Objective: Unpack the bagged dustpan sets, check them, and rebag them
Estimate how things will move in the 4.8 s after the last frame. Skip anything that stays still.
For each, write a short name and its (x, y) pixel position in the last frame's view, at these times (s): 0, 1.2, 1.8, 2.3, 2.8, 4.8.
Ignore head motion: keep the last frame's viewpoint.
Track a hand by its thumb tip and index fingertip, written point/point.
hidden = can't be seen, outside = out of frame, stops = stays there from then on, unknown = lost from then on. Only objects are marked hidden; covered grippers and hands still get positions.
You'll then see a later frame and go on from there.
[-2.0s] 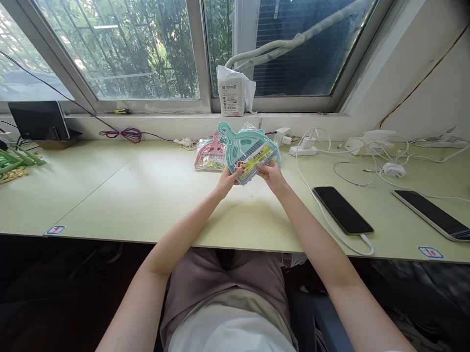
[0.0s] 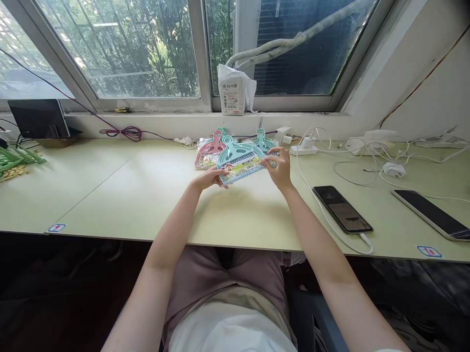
bagged blue-teal dustpan set: (239, 160) (244, 158) (246, 152) (245, 152) (248, 152) (243, 153)
left hand: (231, 173)/(229, 173) (232, 165)/(228, 153) (233, 162)/(236, 160) (232, 163)/(229, 155) (233, 167)/(229, 158) (225, 160)/(226, 156)
right hand: (263, 158)/(261, 162) (263, 161)/(261, 161) (264, 159)/(262, 157) (262, 159)/(261, 157) (255, 164)/(262, 160) (252, 165)/(256, 161)

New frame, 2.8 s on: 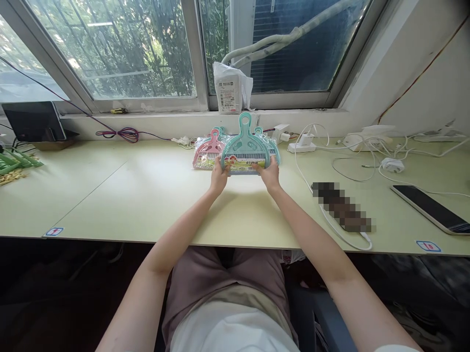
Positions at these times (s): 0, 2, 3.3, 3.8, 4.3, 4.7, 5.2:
bagged blue-teal dustpan set: (245, 151) (240, 152) (238, 155) stops
left hand: (231, 166)/(226, 157) (223, 160)/(223, 155) (220, 161)/(221, 157) (215, 162)/(217, 153) unknown
right hand: (252, 163)/(260, 158) (250, 164)/(253, 160) (249, 164)/(252, 162) stops

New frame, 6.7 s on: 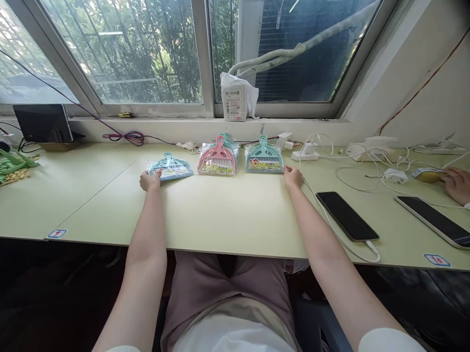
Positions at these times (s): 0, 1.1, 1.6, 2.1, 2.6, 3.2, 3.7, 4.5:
mint green dustpan: (264, 158) (245, 161) (243, 165) (247, 168) (247, 168) (232, 162) stops
mint green hand brush: (264, 155) (244, 157) (242, 161) (246, 164) (246, 165) (231, 158) stops
colorful paper label card: (264, 165) (242, 173) (243, 177) (239, 184) (238, 184) (238, 168) stops
clear plastic bag: (264, 159) (247, 163) (244, 169) (248, 171) (248, 171) (235, 162) stops
left hand: (163, 171)/(156, 171) (229, 156)/(232, 157) (236, 168)/(235, 162) (239, 171)/(236, 166) (241, 173)/(238, 166) (223, 163)/(220, 161) stops
right hand: (284, 167)/(284, 169) (265, 165)/(262, 161) (251, 175)/(246, 168) (241, 184)/(238, 186) (239, 183)/(239, 186) (243, 183)/(239, 182) (250, 182)/(244, 184) (257, 173)/(252, 171)

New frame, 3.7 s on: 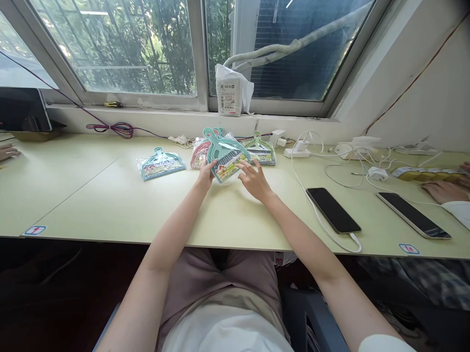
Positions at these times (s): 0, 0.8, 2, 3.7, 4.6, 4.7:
mint green dustpan: (228, 157) (228, 156) (239, 159) (245, 157) (226, 155) (236, 158)
mint green hand brush: (227, 154) (227, 153) (237, 156) (244, 154) (228, 156) (236, 159)
colorful paper label card: (231, 167) (233, 165) (244, 168) (251, 165) (268, 180) (265, 186)
clear plastic bag: (231, 158) (231, 156) (240, 157) (136, 167) stops
left hand: (219, 159)/(216, 156) (218, 159)/(216, 155) (213, 151)/(212, 150) unknown
right hand: (243, 178)/(238, 179) (250, 169)/(246, 166) (249, 164)/(254, 161) (257, 162)/(260, 159) (272, 164)/(274, 157) (261, 158)/(262, 155)

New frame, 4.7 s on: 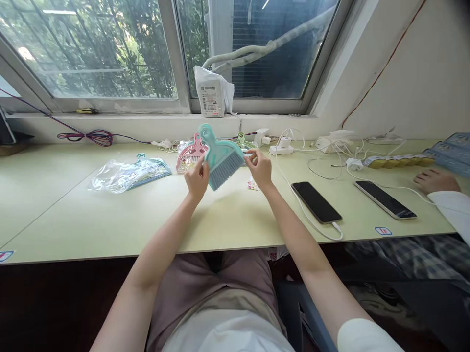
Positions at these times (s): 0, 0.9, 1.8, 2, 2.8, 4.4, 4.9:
mint green dustpan: (222, 159) hidden (224, 202) (227, 201) (232, 193) (234, 193) (230, 185)
mint green hand brush: (222, 160) (256, 164) (256, 190) (258, 190) (235, 190) (233, 191) (230, 185)
right hand: (245, 158)/(246, 154) (253, 154)/(257, 155) (250, 181)/(254, 179) (250, 181)/(254, 179) (230, 179)/(235, 178) (231, 172)/(230, 174) (253, 174)/(253, 171)

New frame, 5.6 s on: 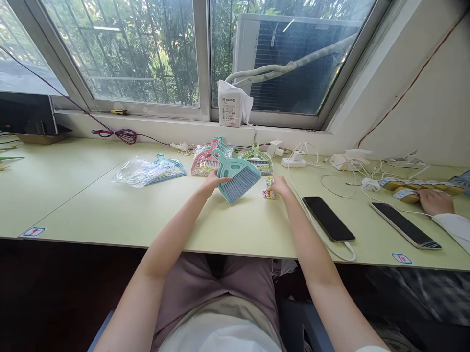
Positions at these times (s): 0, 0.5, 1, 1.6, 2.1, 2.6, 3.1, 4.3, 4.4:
mint green dustpan: (237, 178) (238, 179) (238, 179) (237, 178) (236, 175) (234, 168) (241, 171) stops
mint green hand brush: (238, 179) (238, 179) (238, 180) (238, 180) (237, 176) (236, 169) stops
colorful paper label card: (269, 188) (269, 190) (270, 191) (268, 190) (266, 189) (260, 170) (251, 177) (249, 174) (247, 174)
left hand: (233, 179)/(229, 170) (234, 179)/(228, 171) (233, 179)/(227, 169) (234, 179)/(229, 170) (233, 176)/(228, 167) (231, 171)/(221, 162) (241, 177)/(227, 161) unknown

